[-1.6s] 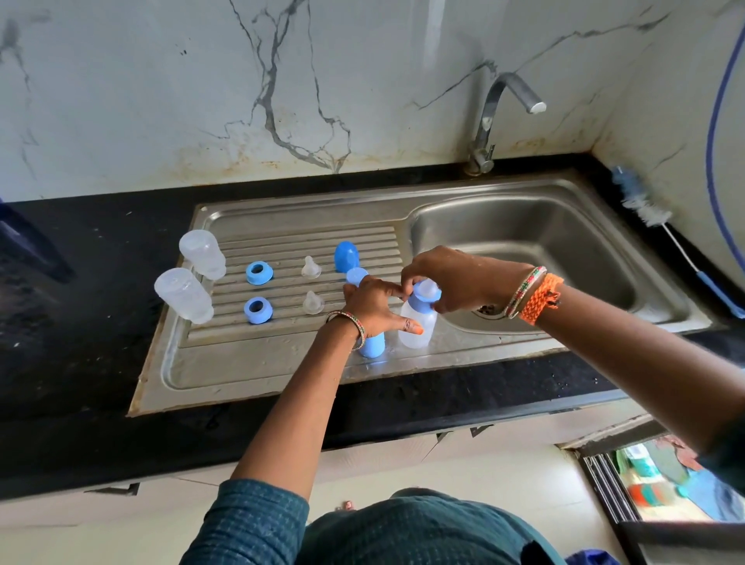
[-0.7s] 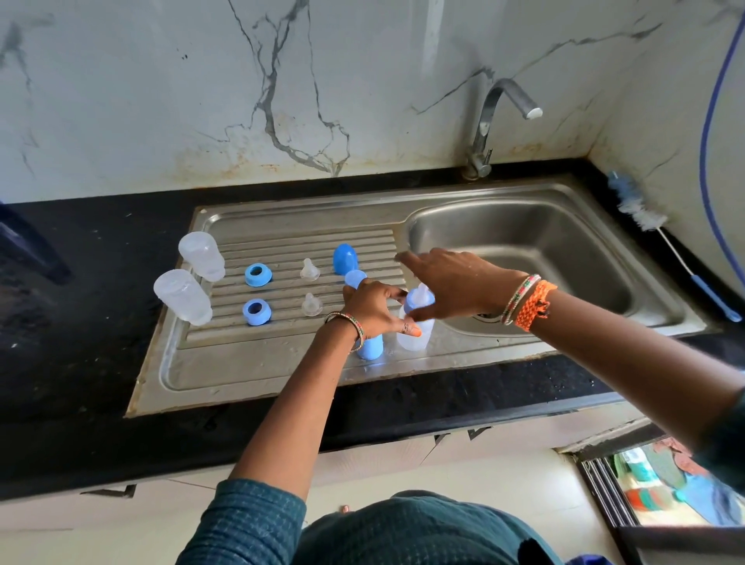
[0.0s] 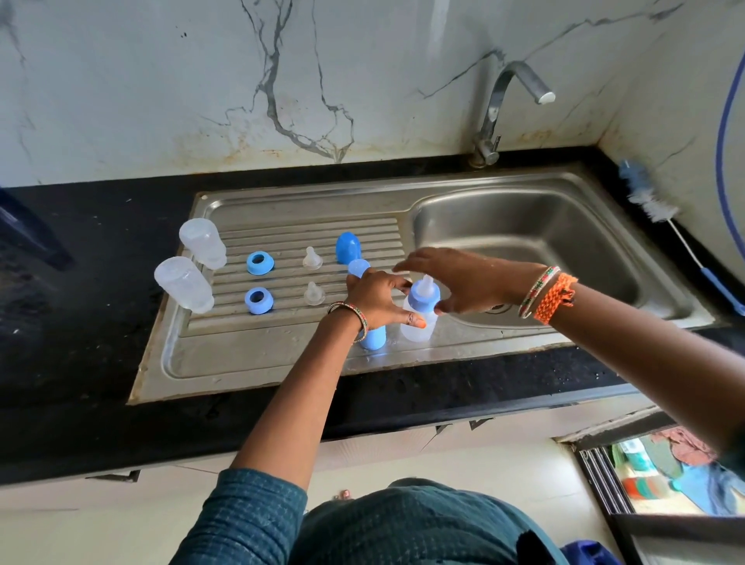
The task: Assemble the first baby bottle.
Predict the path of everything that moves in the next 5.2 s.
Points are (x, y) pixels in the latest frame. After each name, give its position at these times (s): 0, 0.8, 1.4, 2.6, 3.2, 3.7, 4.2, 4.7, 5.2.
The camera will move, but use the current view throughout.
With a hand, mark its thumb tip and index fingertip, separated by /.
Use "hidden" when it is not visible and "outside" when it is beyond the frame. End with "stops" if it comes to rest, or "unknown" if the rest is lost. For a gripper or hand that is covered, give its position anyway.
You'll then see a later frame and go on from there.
clear baby bottle: (418, 324) (420, 327) (414, 328) (384, 270) (381, 257) (381, 241) (387, 239) (368, 190) (366, 188)
blue collar with nipple: (425, 295) (428, 298) (425, 293) (398, 229) (400, 209) (395, 188) (393, 194) (368, 165) (366, 164)
light blue bottle cap: (374, 338) (374, 338) (374, 338) (480, 277) (443, 150) (404, 157) (404, 167) (366, 147) (366, 146)
left hand: (428, 322)/(414, 288) (437, 327)/(420, 299) (426, 318)/(419, 294) (405, 254)/(396, 237) (390, 227)/(401, 222) (389, 197)/(374, 204) (387, 199)/(376, 199) (312, 182)/(323, 180) (323, 188)/(333, 186)
right hand: (428, 311)/(397, 261) (430, 313)/(415, 288) (412, 294)/(435, 290) (472, 273)/(497, 267) (443, 142)/(447, 123) (403, 144)/(397, 134) (392, 191)/(405, 145) (364, 171)/(367, 123) (362, 174)/(375, 119)

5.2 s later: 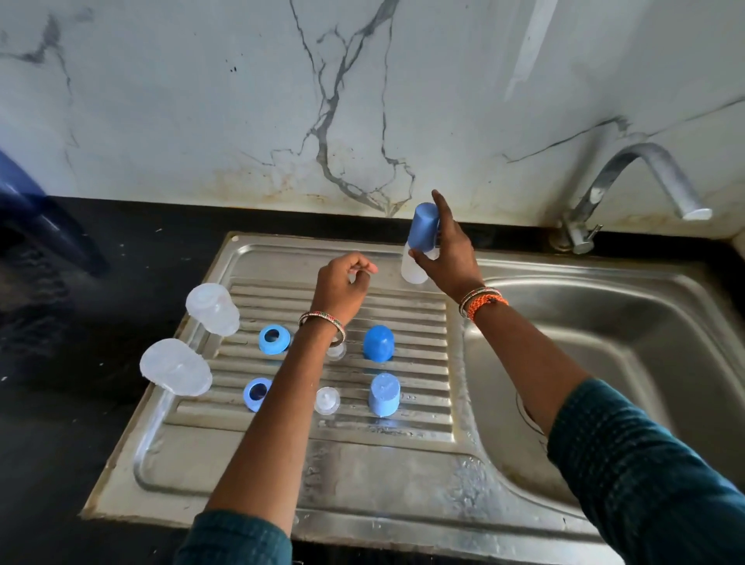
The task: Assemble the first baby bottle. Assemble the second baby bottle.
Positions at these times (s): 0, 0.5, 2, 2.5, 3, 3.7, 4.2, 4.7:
clear baby bottle: (177, 367) hidden (569, 361) (407, 473) (379, 483) stops
blue collar ring: (257, 394) (257, 394) (257, 394) (257, 394) (257, 394) (333, 354) (533, 376) (285, 354)
left hand: (361, 271)/(373, 270) (170, 348)/(182, 336) (458, 381)/(475, 380) (388, 479)/(399, 451) (289, 437)/(294, 424) (268, 368)/(271, 368) (415, 356)/(433, 361) (273, 367)/(293, 342)
right hand: (413, 253)/(441, 192) (243, 329)/(243, 285) (606, 370)/(604, 369) (389, 512)/(413, 437) (370, 441)/(383, 379) (319, 371)/(314, 336) (523, 362)/(538, 362) (334, 358)/(343, 325)

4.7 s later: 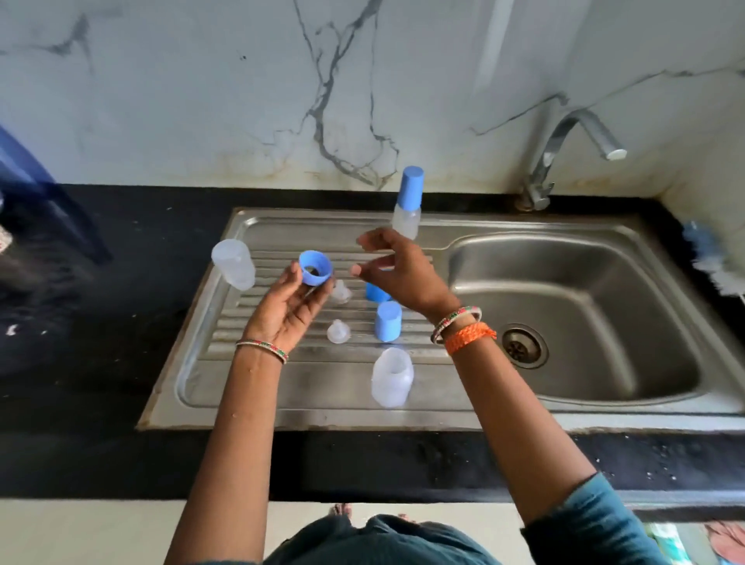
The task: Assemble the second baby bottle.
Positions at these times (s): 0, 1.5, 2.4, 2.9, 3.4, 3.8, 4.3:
blue collar ring: (314, 268) (407, 249) (339, 211) (340, 210) (349, 196) (341, 188) (338, 180)
clear silicone nipple: (338, 332) (461, 225) (349, 209) (352, 207) (346, 197) (336, 188) (335, 179)
left hand: (310, 267)/(317, 266) (397, 239)/(409, 243) (328, 214)/(352, 196) (319, 217)/(354, 199) (348, 195)/(356, 185) (333, 182)/(339, 168) (330, 168)/(335, 170)
right hand: (352, 271)/(357, 248) (442, 231)/(452, 213) (367, 212)/(359, 218) (357, 196)/(358, 169) (344, 188)/(349, 190) (342, 185)/(334, 178) (334, 167)/(330, 171)

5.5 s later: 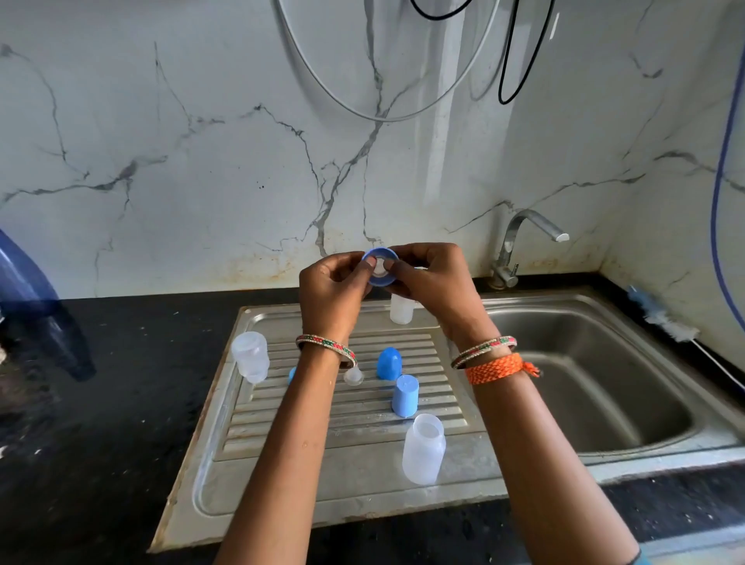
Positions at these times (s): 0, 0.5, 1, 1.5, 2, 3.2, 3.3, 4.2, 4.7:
blue collar ring: (380, 266) (373, 275) (361, 280) (343, 278) (349, 298) (426, 427) stops
clear silicone nipple: (380, 267) (373, 275) (361, 280) (360, 268) (365, 287) (430, 418) stops
left hand: (372, 260)/(373, 256) (359, 267)/(363, 267) (353, 278)/(357, 266) (341, 275)/(355, 265) (357, 301)/(372, 275) (427, 467)/(431, 418) (428, 467)/(430, 420) (428, 467)/(429, 428) (429, 466)/(428, 429)
right hand: (387, 264)/(382, 257) (380, 271)/(375, 268) (365, 277)/(366, 272) (376, 262)/(370, 264) (382, 279)/(375, 281) (432, 432)/(415, 420) (423, 433)/(416, 412) (423, 438)/(408, 412) (430, 440)/(403, 408)

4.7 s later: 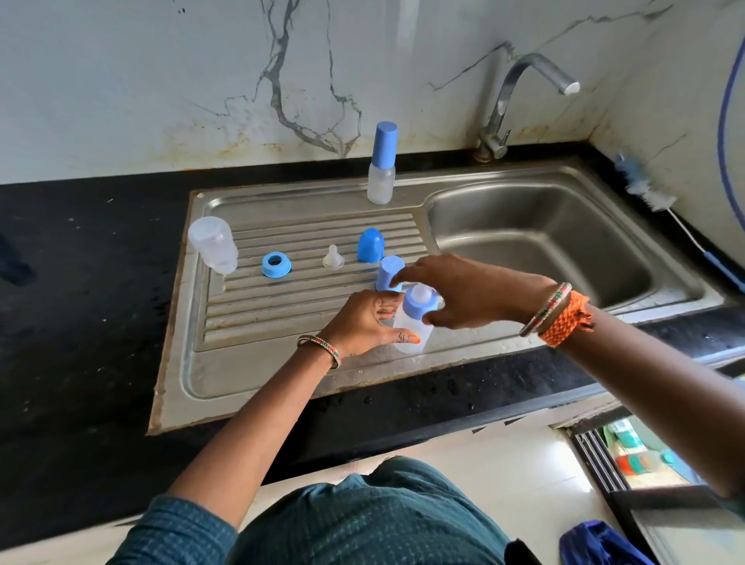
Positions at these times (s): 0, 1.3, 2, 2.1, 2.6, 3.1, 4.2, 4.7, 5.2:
clear baby bottle: (411, 331) (412, 331) (415, 329) (415, 331) (412, 331) (406, 329) (437, 230) (433, 199) (398, 143)
blue collar ring: (420, 303) (421, 305) (419, 303) (420, 304) (420, 303) (417, 307) (465, 197) (466, 160) (411, 72)
clear silicone nipple: (421, 292) (423, 292) (421, 293) (422, 294) (422, 292) (416, 289) (470, 187) hidden hidden
light blue bottle cap: (390, 273) (390, 273) (390, 273) (390, 273) (390, 273) (390, 273) (516, 257) (472, 141) (417, 36)
left hand: (419, 339)/(416, 306) (422, 337)/(417, 303) (423, 338)/(405, 314) (423, 341)/(409, 313) (425, 335)/(413, 301) (419, 327)/(404, 310) (448, 221)/(435, 206) (444, 173)/(430, 177) (389, 101)/(389, 120)
right hand: (422, 315)/(392, 287) (421, 320)/(396, 237) (445, 306)/(426, 242) (440, 308)/(419, 255) (406, 317)/(418, 294) (412, 284)/(423, 282) (500, 242)/(510, 225) (474, 114)/(489, 123) (410, 14)/(426, 22)

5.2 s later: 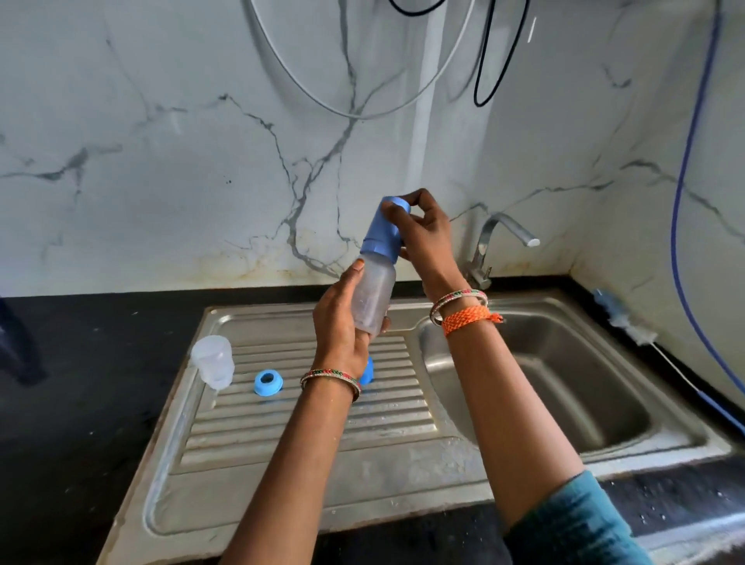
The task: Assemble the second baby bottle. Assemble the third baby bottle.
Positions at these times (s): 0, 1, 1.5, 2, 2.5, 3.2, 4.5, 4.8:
clear baby bottle: (371, 295) (328, 300) (315, 311) (290, 326) (263, 341) (323, 309) stops
blue collar ring: (380, 249) (328, 278) (313, 288) (275, 312) (234, 337) (325, 292) stops
light blue bottle cap: (388, 222) (333, 265) (318, 278) (296, 284) (296, 284) (326, 276) stops
clear contoured baby bottle: (213, 361) (213, 361) (213, 361) (216, 362) (218, 362) (229, 341) (490, 360) (496, 360)
left hand: (366, 263)/(370, 272) (276, 311)/(282, 302) (263, 315)/(274, 308) (232, 315)/(244, 305) (216, 331)/(211, 328) (247, 337)/(231, 314) (368, 331)/(376, 315) (382, 351)/(391, 343)
right hand: (384, 207)/(395, 213) (324, 291)/(341, 268) (311, 301)/(324, 282) (271, 297)/(291, 252) (267, 327)/(247, 299) (315, 315)/(335, 296) (487, 358)/(515, 357) (477, 354)/(511, 375)

